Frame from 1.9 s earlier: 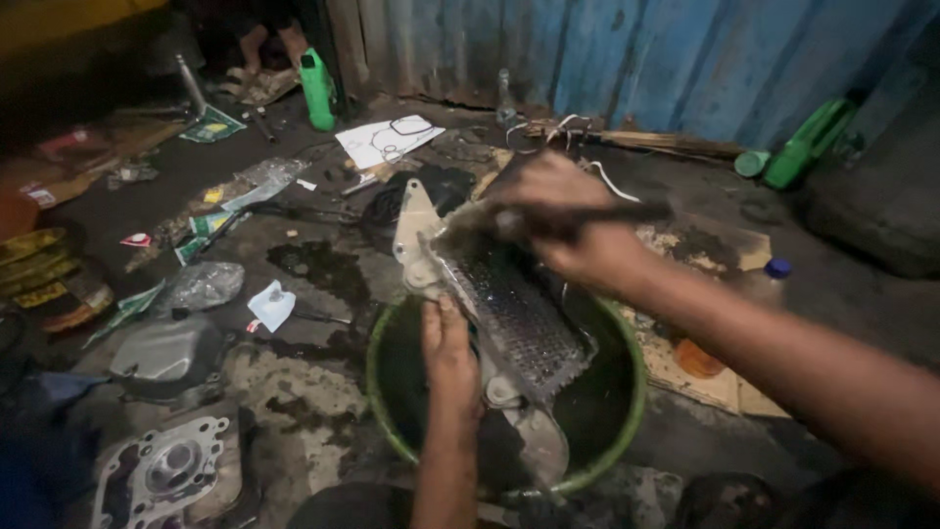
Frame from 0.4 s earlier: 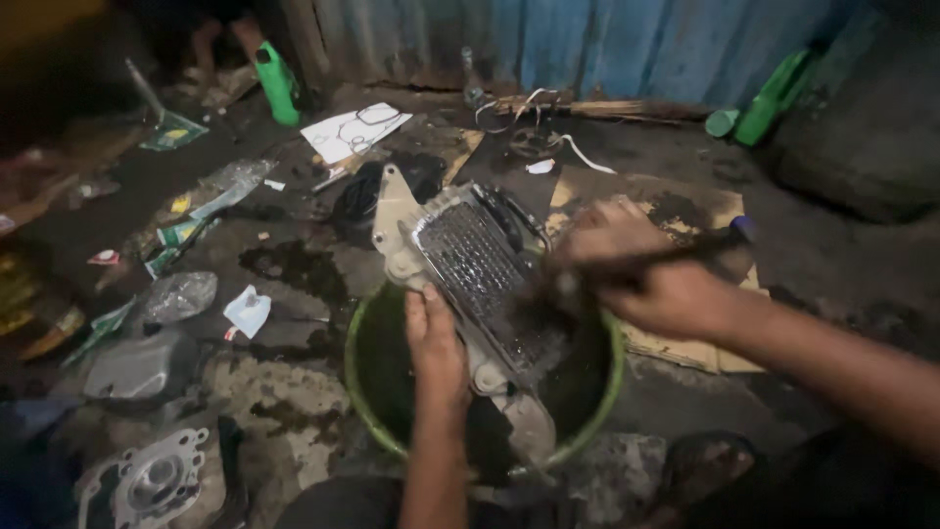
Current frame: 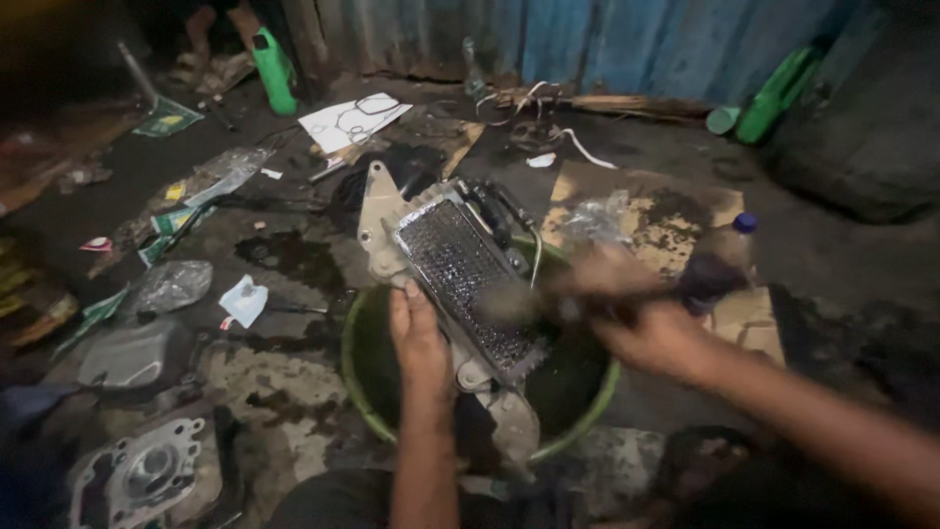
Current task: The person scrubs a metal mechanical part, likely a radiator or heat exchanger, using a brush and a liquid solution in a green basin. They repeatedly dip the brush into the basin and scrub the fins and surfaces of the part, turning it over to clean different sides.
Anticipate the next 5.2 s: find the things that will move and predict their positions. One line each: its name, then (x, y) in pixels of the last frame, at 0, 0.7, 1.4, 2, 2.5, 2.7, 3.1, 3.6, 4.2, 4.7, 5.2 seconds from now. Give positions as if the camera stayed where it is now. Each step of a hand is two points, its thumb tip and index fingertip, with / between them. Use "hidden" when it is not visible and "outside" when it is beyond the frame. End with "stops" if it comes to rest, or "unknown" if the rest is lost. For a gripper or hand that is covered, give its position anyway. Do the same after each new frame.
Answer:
metal radiator with bracket and pipes: (463, 287) (463, 287) (449, 281) (476, 303) (471, 299) (448, 276) (478, 295) (467, 299) (458, 281) (456, 297) (460, 280)
long-handled dark brush: (595, 301) (602, 361) (600, 286) (502, 227) (502, 227) (565, 359) (568, 218) (531, 228) (615, 352) (539, 220) (675, 250)
right hand: (573, 302)/(554, 292) (562, 393)/(560, 370) (546, 301)/(556, 287) (475, 219)/(438, 208) (454, 220)/(422, 205) (514, 321)/(484, 316) (513, 256)/(496, 231) (503, 257)/(489, 252) (575, 337)/(540, 330) (511, 256)/(496, 244) (615, 287)/(613, 282)

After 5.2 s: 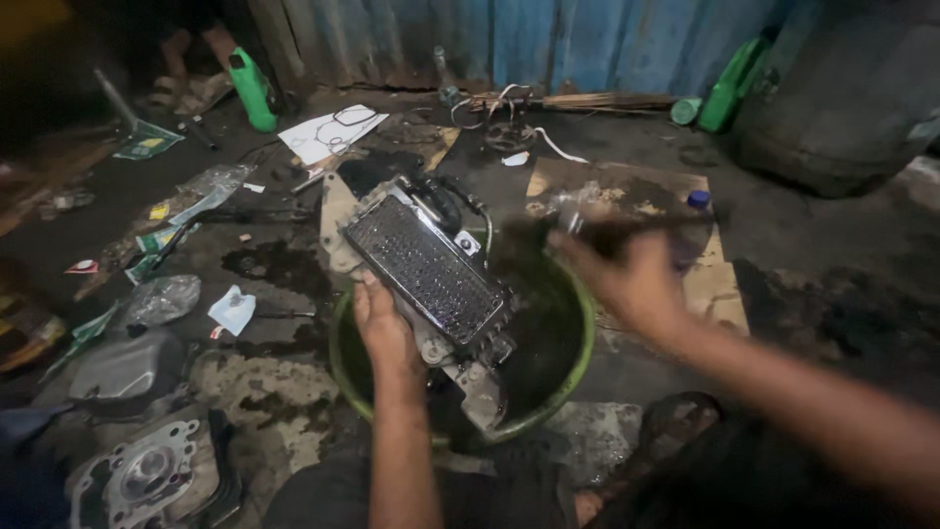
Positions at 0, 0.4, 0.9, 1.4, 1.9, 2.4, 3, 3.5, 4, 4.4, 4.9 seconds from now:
metal radiator with bracket and pipes: (423, 269) (398, 271) (384, 275) (379, 277) (377, 282) (371, 280) (368, 281) (369, 282) (370, 272) (369, 277) (367, 280)
long-handled dark brush: (609, 228) (657, 318) (548, 373) (610, 304) (533, 372) (581, 305) (553, 302) (557, 319) (516, 331) (558, 301) (531, 316)
left hand: (366, 274)/(380, 256) (345, 288)/(360, 265) (336, 298)/(349, 272) (335, 298)/(347, 272) (338, 299)/(347, 273) (331, 304)/(346, 281) stops
right hand: (559, 265)/(559, 261) (579, 321)/(580, 290) (534, 352)/(506, 338) (554, 317)/(545, 289) (519, 359)/(486, 352) (554, 302)/(539, 286) (536, 298)/(519, 286) (512, 308)/(498, 298) (525, 320)/(504, 311) (510, 302)/(501, 293) (524, 320)/(520, 308)

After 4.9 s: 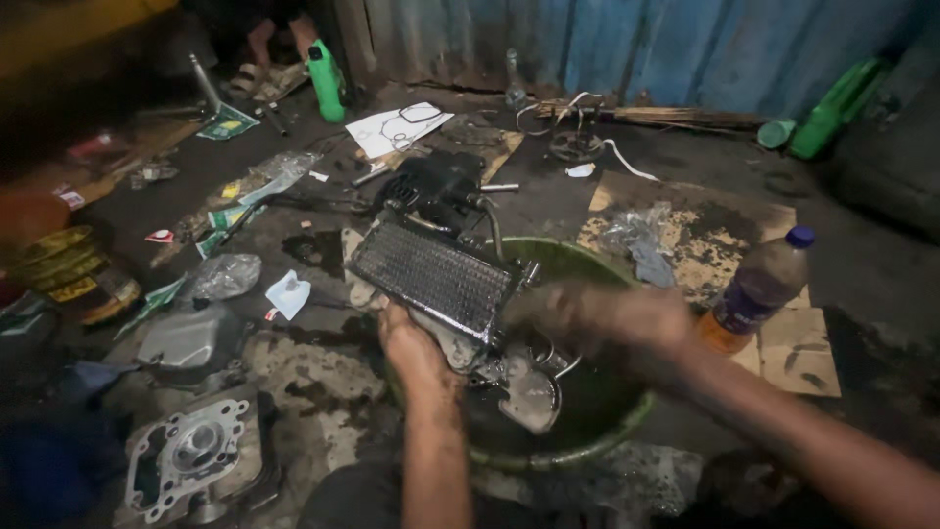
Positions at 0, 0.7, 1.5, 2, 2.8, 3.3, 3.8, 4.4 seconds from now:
metal radiator with bracket and pipes: (433, 279) (417, 281) (441, 297) (518, 266) (588, 353) (645, 387) (565, 321) (389, 228)
long-handled dark brush: (602, 335) (666, 239) (744, 308) (772, 314) (685, 360) (664, 347) (646, 336) (589, 367)
green plastic basin: (520, 353) (520, 353) (520, 353) (520, 353) (520, 353) (520, 353) (520, 353) (531, 324)
left hand: (392, 298)/(408, 277) (381, 297)/(400, 275) (389, 307)/(404, 284) (468, 298)/(465, 260) (558, 362)/(556, 326) (683, 446)/(609, 366) (590, 347)/(517, 320) (425, 258)/(353, 250)
right hand: (594, 339)/(591, 326) (632, 277)/(614, 251) (692, 308)/(699, 293) (723, 312)/(724, 287) (643, 353)/(626, 344) (646, 374)/(620, 361) (640, 329)/(634, 328) (597, 404)/(588, 384)

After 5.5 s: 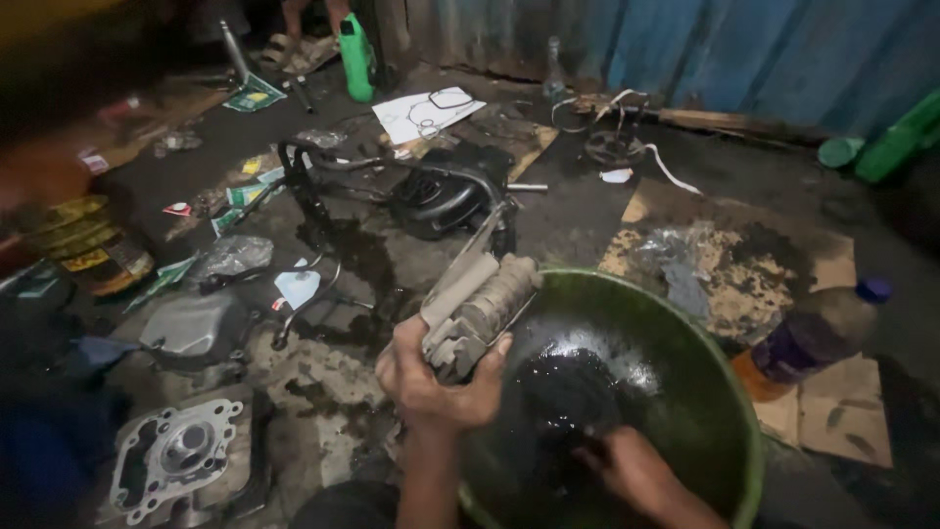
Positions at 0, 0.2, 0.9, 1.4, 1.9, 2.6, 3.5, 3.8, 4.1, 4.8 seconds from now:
metal radiator with bracket and pipes: (470, 309) (485, 309) (546, 328) (548, 322) (559, 327) (567, 327) (573, 326) (553, 318) (515, 345) (510, 352)
long-handled dark brush: (590, 441) (586, 445) (766, 243) (771, 339) (799, 303) (714, 329) (731, 382) (749, 327) (864, 313) (743, 350)
left hand: (500, 337)/(434, 310) (512, 339)/(442, 309) (578, 348)/(519, 312) (583, 349)/(525, 309) (586, 349)/(527, 312) (606, 353)/(553, 317) (599, 363)/(549, 318) (580, 352)/(522, 319) (484, 339)/(457, 300) (478, 345)/(451, 308)
right hand: (593, 471)/(586, 441) (581, 473)/(577, 442) (659, 273)/(674, 247) (690, 314)/(677, 284) (716, 302)/(688, 274) (696, 313)/(695, 297) (701, 329)/(680, 312) (717, 316)/(709, 300) (717, 293)/(739, 269) (666, 359)/(680, 380)

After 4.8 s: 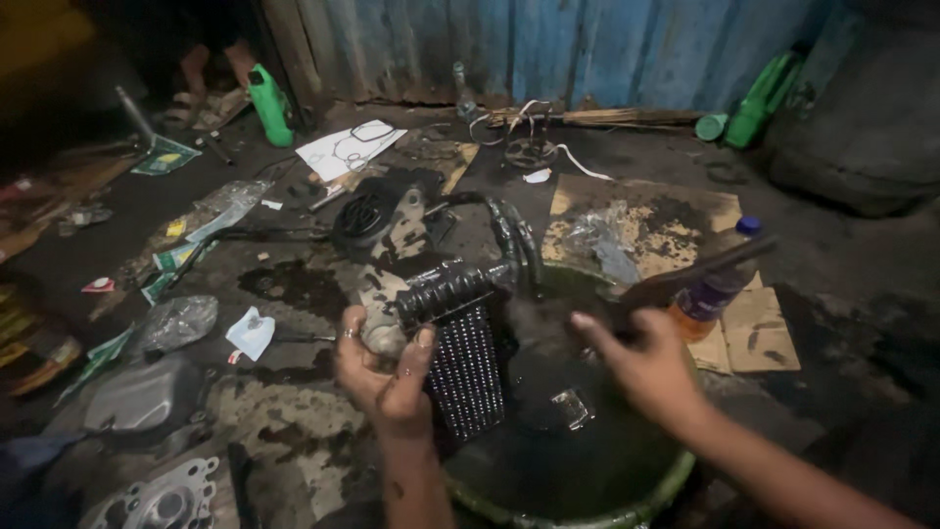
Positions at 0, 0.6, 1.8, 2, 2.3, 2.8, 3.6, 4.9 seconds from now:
metal radiator with bracket and pipes: (452, 335) (345, 351) (353, 340) (398, 304) (391, 298) (400, 296) (490, 342) (526, 381)
long-handled dark brush: (646, 294) (503, 380) (607, 391) (639, 313) (632, 252) (512, 257) (725, 191) (579, 232)
left hand: (422, 335)/(393, 308) (284, 375)/(232, 360) (337, 337)/(283, 333) (421, 317)/(374, 327) (438, 315)/(373, 317) (426, 324)/(373, 323) (501, 335)/(454, 314) (536, 351)/(504, 303)
right hand: (590, 316)/(606, 332) (508, 391)/(504, 376) (580, 404)/(592, 403) (598, 337)/(601, 346) (525, 284)/(509, 254) (466, 247)/(446, 224) (607, 202)/(621, 167) (572, 260)/(552, 246)

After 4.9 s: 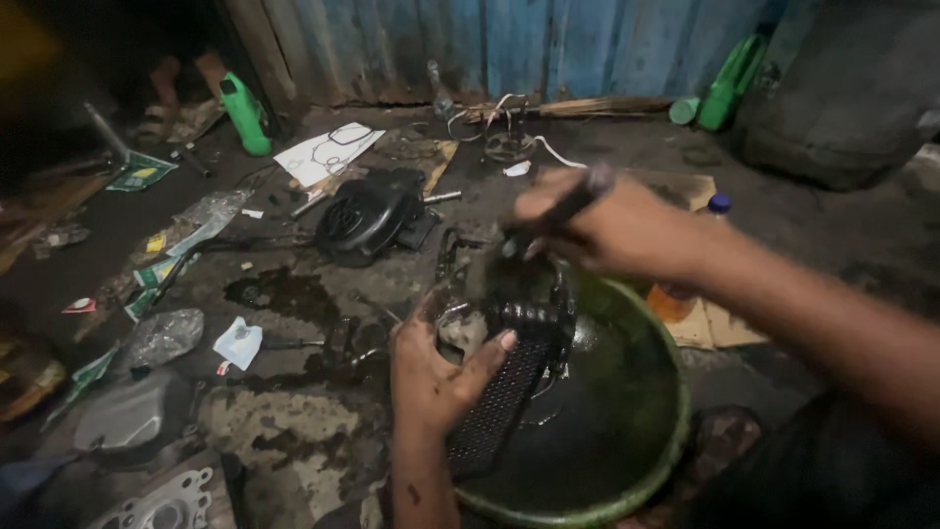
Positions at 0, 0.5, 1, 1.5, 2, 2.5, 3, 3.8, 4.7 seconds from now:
metal radiator with bracket and pipes: (502, 367) (506, 367) (486, 373) (477, 379) (452, 363) (385, 330) (457, 321) (403, 469) outside
long-handled dark brush: (543, 223) (602, 259) (645, 156) (542, 183) (649, 218) (716, 334) (733, 343) (673, 330) (601, 277)
left hand: (509, 338)/(479, 295) (520, 341)/(491, 293) (490, 352)/(468, 308) (481, 367)/(467, 323) (443, 345)/(429, 306) (342, 313)/(329, 327) (337, 314)/(318, 319) (257, 461)/(256, 444) unknown
right hand: (539, 251)/(519, 238) (543, 245)/(536, 240) (613, 173)/(614, 167) (554, 174)/(535, 180) (667, 176)/(648, 181) (733, 319)/(714, 313) (717, 337)/(695, 336) (678, 328)/(648, 324) (601, 312)/(570, 265)

